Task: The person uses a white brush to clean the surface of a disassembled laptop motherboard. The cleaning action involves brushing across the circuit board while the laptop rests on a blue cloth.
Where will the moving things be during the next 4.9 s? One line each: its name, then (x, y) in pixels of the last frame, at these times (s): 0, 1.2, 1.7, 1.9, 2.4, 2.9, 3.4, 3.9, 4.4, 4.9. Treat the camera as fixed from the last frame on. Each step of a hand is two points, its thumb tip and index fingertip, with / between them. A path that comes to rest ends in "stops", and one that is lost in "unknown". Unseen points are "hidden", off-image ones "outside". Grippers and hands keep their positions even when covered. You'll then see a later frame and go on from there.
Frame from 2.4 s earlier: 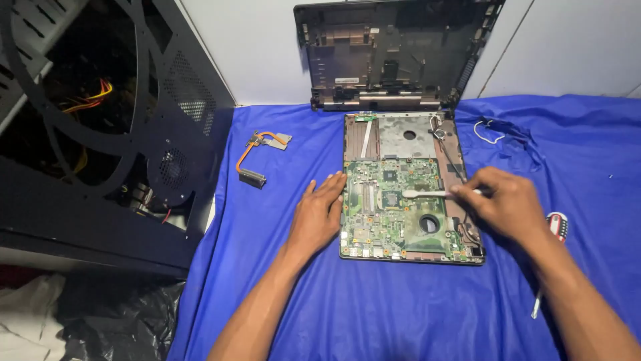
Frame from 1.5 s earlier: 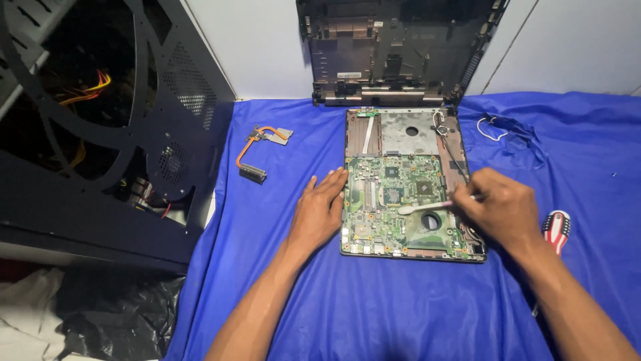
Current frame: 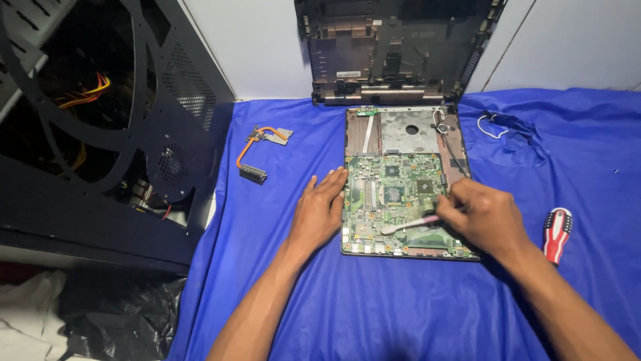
white and pink toothbrush: (419, 223) (418, 234) (431, 204) (432, 199) (416, 183) (392, 189) (387, 174) (380, 173) (371, 182) (363, 181)
right hand: (435, 199)/(460, 210) (440, 211)/(461, 223) (456, 186)/(473, 199) (457, 179)/(478, 197) (443, 196)/(436, 179) (409, 229)/(399, 203) (405, 211)/(396, 186) (399, 207)/(393, 185) (381, 214)/(380, 191) (365, 212)/(370, 195)

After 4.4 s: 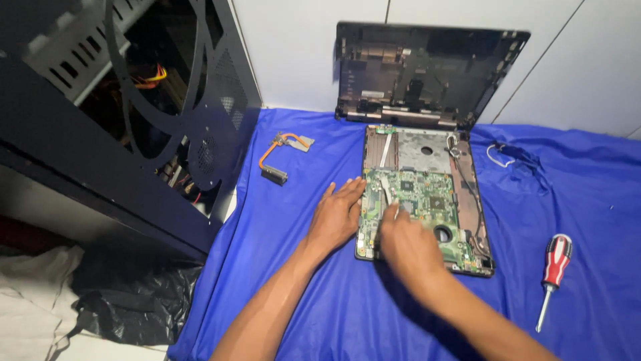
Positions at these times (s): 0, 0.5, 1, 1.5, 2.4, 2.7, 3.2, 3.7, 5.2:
white and pink toothbrush: (389, 196) (382, 194) (376, 186) (463, 180) (471, 200) (463, 204) (460, 211) (459, 211) (425, 240)
right hand: (396, 227)/(396, 205) (381, 223)/(386, 207) (387, 218)/(386, 195) (487, 184)/(474, 175) (484, 203)/(495, 199) (473, 209)/(488, 205) (470, 211)/(496, 213) (488, 194)/(500, 213) (441, 216)/(454, 226)

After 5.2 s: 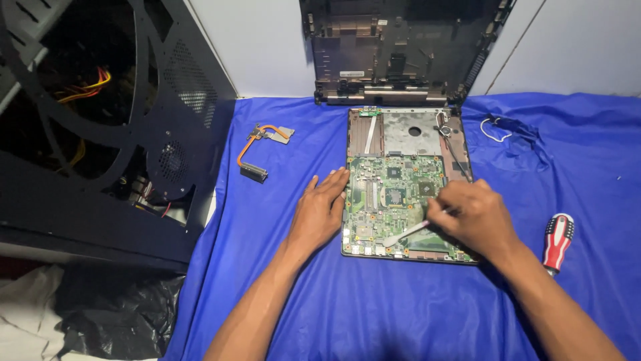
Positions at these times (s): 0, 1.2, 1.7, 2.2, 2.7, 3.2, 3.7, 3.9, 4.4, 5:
white and pink toothbrush: (414, 229) (396, 229) (380, 230) (390, 214) (420, 230) (421, 232) (489, 234) (487, 222) (479, 199) (464, 184)
right hand: (429, 202)/(444, 212) (414, 197)/(430, 212) (398, 199)/(412, 214) (412, 192)/(419, 199) (443, 204)/(434, 197) (441, 205)/(431, 197) (509, 198)/(495, 190) (519, 185)/(508, 178) (523, 168)/(513, 166) (478, 179)/(491, 176)

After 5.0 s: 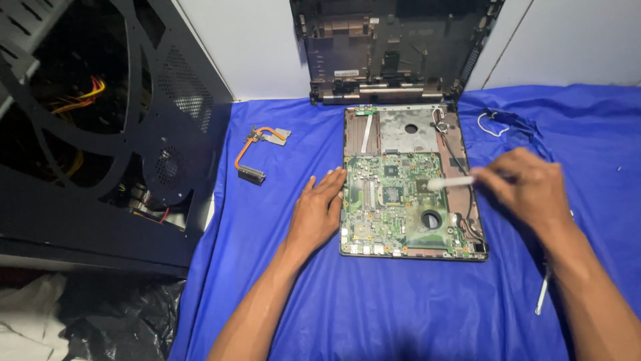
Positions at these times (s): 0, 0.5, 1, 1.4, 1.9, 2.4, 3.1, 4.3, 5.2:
white and pink toothbrush: (461, 180) (457, 180) (444, 163) (464, 157) (430, 163) (404, 164) (383, 181) (368, 185) (351, 181)
right hand: (474, 175)/(488, 172) (473, 174)/(487, 173) (469, 171)/(464, 163) (490, 163)/(486, 156) (454, 174)/(452, 165) (438, 188)/(423, 173) (393, 221)/(390, 204) (370, 226)/(370, 211) (359, 217)/(357, 202)

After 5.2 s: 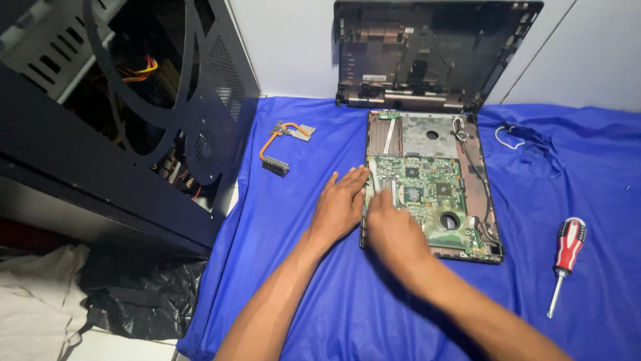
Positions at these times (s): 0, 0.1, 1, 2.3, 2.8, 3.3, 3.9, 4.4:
white and pink toothbrush: (376, 180) (380, 174) (449, 170) (452, 195) (443, 206) (445, 209) (436, 216) (421, 209)
right hand: (382, 216)/(379, 201) (388, 211)/(385, 195) (485, 178)/(465, 168) (482, 198)/(473, 194) (476, 206)/(463, 204) (476, 207)/(479, 204) (467, 201)/(470, 205) (445, 195)/(445, 191)

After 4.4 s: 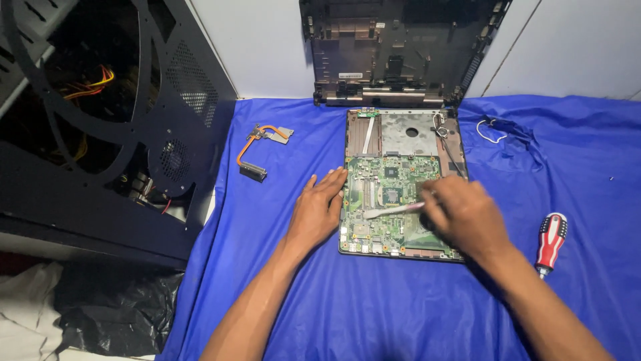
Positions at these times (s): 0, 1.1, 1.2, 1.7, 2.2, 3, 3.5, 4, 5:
white and pink toothbrush: (400, 210) (388, 218) (402, 214) (384, 216) (379, 214) (394, 227) (414, 223) (429, 219) (430, 204)
right hand: (423, 195)/(422, 190) (410, 215)/(416, 212) (428, 208)/(434, 209) (410, 213)/(416, 212) (399, 203)/(407, 203) (413, 210)/(419, 212) (432, 209)/(444, 211) (449, 201)/(458, 207) (456, 184)/(466, 191)

